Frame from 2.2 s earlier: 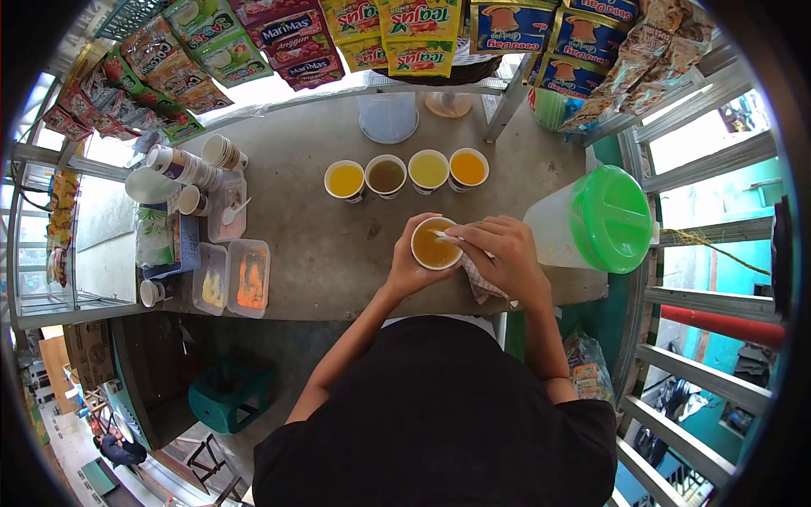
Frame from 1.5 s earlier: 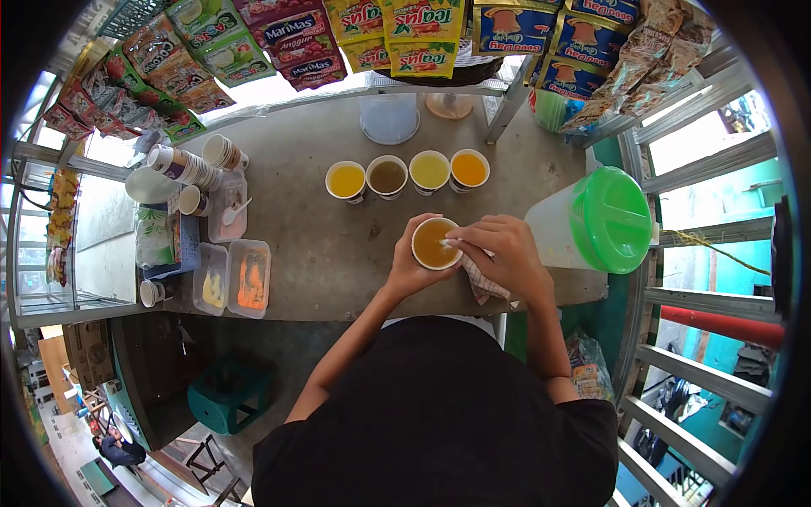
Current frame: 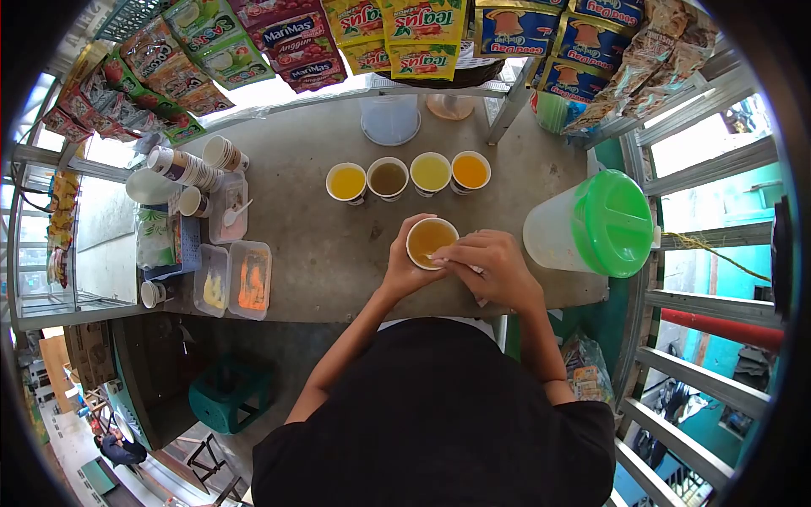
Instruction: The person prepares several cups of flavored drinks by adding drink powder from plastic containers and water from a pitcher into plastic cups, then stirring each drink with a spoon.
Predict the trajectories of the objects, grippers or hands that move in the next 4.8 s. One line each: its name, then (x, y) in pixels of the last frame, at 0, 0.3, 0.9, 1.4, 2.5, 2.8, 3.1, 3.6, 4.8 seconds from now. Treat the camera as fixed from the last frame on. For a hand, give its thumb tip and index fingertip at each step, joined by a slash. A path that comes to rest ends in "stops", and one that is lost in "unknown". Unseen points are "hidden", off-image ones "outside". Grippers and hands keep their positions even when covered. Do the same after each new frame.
long white plastic spoon: (444, 259) (444, 260) (451, 250) (454, 241) (453, 250) (443, 249) (449, 243) (445, 256) (444, 255)
right hand: (450, 262)/(443, 255) (451, 259)/(443, 252) (454, 253)/(448, 245) (457, 247)/(450, 236) (459, 252)/(452, 244) (452, 251)/(447, 245) (454, 247)/(449, 239) (453, 255)/(447, 248) (455, 256)/(449, 249)

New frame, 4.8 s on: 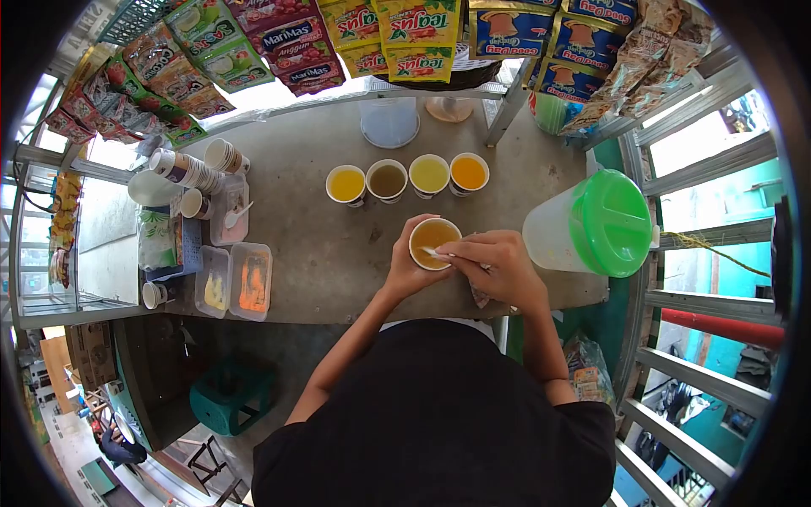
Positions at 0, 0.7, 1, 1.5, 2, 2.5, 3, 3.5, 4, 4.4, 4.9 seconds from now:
paper cup of amber-orange drink: (435, 243) (436, 245) (435, 245) (430, 247) (417, 267) (312, 237) (295, 190) (308, 188) stops
long white plastic spoon: (441, 255) (443, 244) (452, 240) (476, 232) (454, 254) (402, 229) (419, 238) (424, 232) (220, 170) (187, 189) (200, 199)
left hand: (455, 265)/(435, 218) (457, 265)/(436, 218) (457, 265)/(437, 218) (454, 268)/(429, 221) (445, 282)/(413, 241) (338, 244)/(301, 217) (313, 193)/(286, 175) (325, 196)/(300, 170) (314, 211)/(275, 193) (287, 268)/(263, 245) (281, 269)/(268, 249)
right hand: (453, 257)/(446, 249) (455, 250)/(448, 240) (459, 245)/(453, 236) (520, 242)/(519, 228) (507, 246)/(497, 243) (442, 229)/(434, 227) (438, 265)/(434, 256) (445, 261)/(442, 253) (236, 158)/(240, 155) (184, 176)/(187, 174) (272, 213)/(273, 194)

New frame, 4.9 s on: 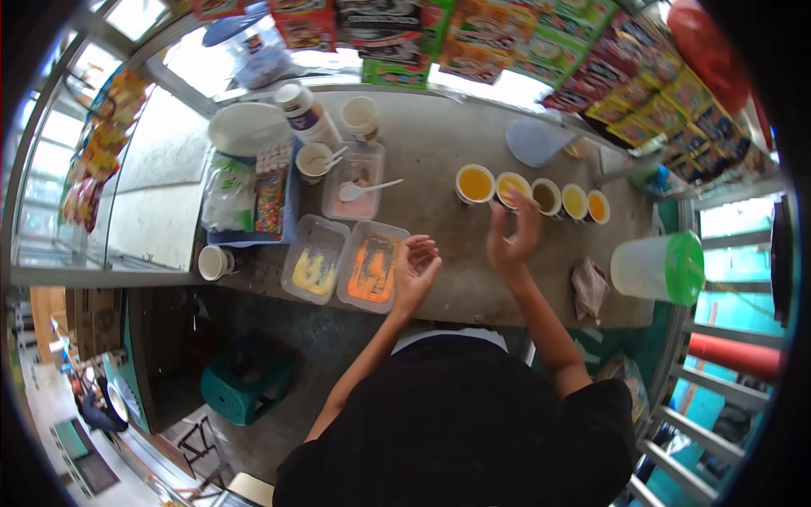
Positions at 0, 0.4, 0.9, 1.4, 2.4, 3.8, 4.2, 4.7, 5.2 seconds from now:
checkered cloth: (589, 289) (585, 280) (472, 289) (557, 249) (525, 253) (526, 253) (543, 280) (469, 285) (528, 254)
left hand: (439, 260)/(425, 237) (468, 241)/(465, 227) (473, 247)/(472, 236) (485, 278)/(499, 255) (542, 276)/(541, 255) (485, 263)/(480, 226) (475, 254)/(476, 244) (473, 239)/(474, 230) (465, 237)/(467, 230)
right hand: (494, 205)/(508, 188) (581, 288)/(600, 271) (473, 303)/(464, 287) (554, 256)/(562, 241) (514, 252)/(520, 241) (516, 259)/(531, 240) (545, 290)/(541, 276) (457, 296)/(451, 285) (517, 255)/(518, 242)

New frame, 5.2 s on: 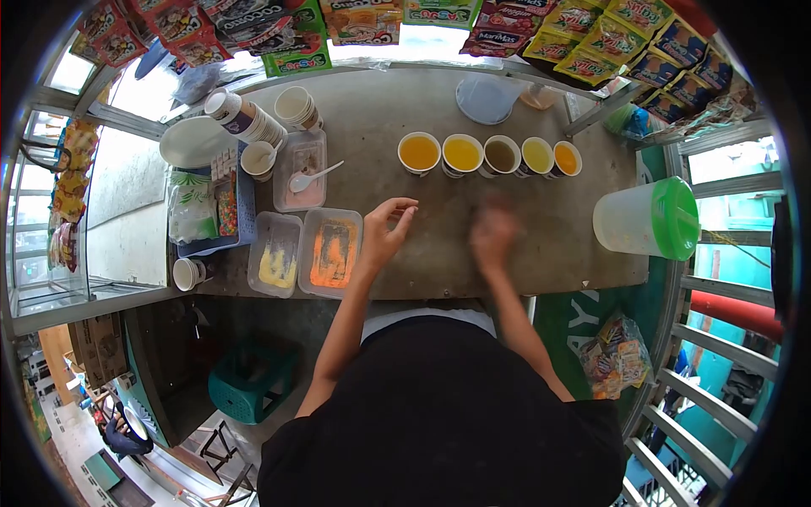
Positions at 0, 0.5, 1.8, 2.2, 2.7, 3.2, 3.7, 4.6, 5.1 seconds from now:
checkered cloth: (494, 218) (438, 198) (353, 222) stops
left hand: (412, 210)/(414, 202) (378, 213)/(381, 205) (258, 221)/(262, 215) (262, 217)/(267, 211) (256, 214)/(261, 207) (264, 196)/(261, 186) (280, 193)/(272, 184) (259, 160)/(271, 178) (253, 169)/(275, 180)
right hand: (481, 221)/(480, 207) (441, 210)/(431, 197) (282, 120)/(294, 95) (279, 121)/(311, 87) (279, 123)/(311, 90) (279, 122)/(314, 90) (284, 121)/(309, 80) (284, 119)/(312, 83) (289, 115)/(317, 86)

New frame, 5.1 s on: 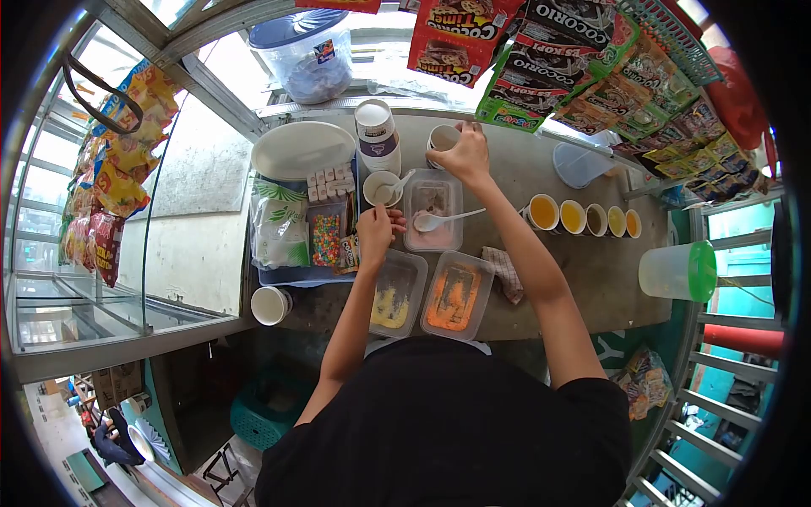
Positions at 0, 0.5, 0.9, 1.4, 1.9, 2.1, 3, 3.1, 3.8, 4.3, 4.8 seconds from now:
short stack of paper cups: (442, 144) (443, 143) (443, 144) (439, 141) (447, 156) (448, 164) (443, 143) stops
empty white and purple paper cup: hidden hidden (443, 137) (441, 133) (454, 140) (455, 153) (451, 277) (423, 289) (356, 300) (386, 315) (395, 314)
small white plastic spoon: (444, 218) (444, 218) (444, 218) (444, 218) (444, 218) (444, 218) (444, 218) (444, 218) (460, 222) (490, 248) (471, 229)
left hand: (379, 199)/(399, 215) (465, 220)/(455, 206) (463, 158)/(423, 133) (458, 148)/(432, 126) (461, 155)/(434, 130) (460, 161)/(432, 134) (466, 312)/(452, 259) (444, 314)/(423, 277) (375, 317)/(352, 288) (393, 331)/(383, 303) (399, 326)/(393, 303)
right hand: (431, 151)/(459, 129) (442, 153)/(445, 149) (446, 158)/(448, 159) (446, 152)/(446, 148) (458, 174)/(455, 163) (461, 190)/(458, 172) (475, 298)/(483, 289) (483, 257)/(498, 242) (486, 223)/(479, 219) (524, 270)/(511, 258) (508, 248)/(494, 238)

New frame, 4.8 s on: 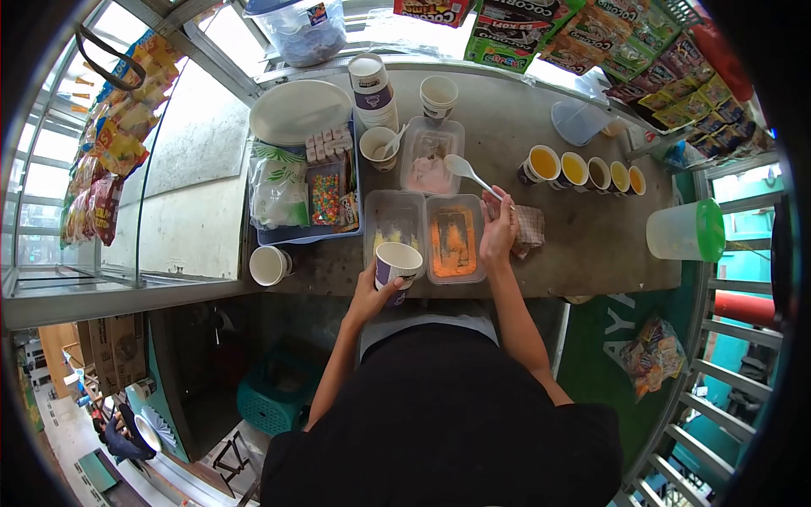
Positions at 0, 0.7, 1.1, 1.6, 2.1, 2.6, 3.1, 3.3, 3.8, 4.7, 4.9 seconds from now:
empty white and purple paper cup: (397, 267) (365, 257) (388, 258) (361, 262) (348, 273) (342, 276) (343, 276) (345, 276) (343, 278) (357, 274) (358, 273)
small white plastic spoon: (470, 175) (426, 187) (431, 192) (446, 222) (405, 219) (397, 235) (422, 236) (417, 252) (414, 245) stops
left hand: (400, 278)/(394, 257) (377, 274)/(362, 248) (401, 275)/(385, 244) (382, 275)/(354, 252) (373, 281)/(332, 264) (359, 285)/(337, 268) (359, 286)/(335, 270) (360, 285)/(338, 269) (358, 285)/(333, 268) (368, 281)/(350, 265) (368, 279)/(351, 264)
right hand: (510, 197)/(495, 188) (453, 188)/(445, 186) (457, 195)/(449, 193) (479, 201)/(469, 209) (434, 222)/(425, 216) (421, 237)/(413, 234) (447, 227)/(440, 230) (434, 238)/(431, 243) (432, 234)/(429, 235) (406, 234)/(403, 234) (409, 229)/(407, 230)

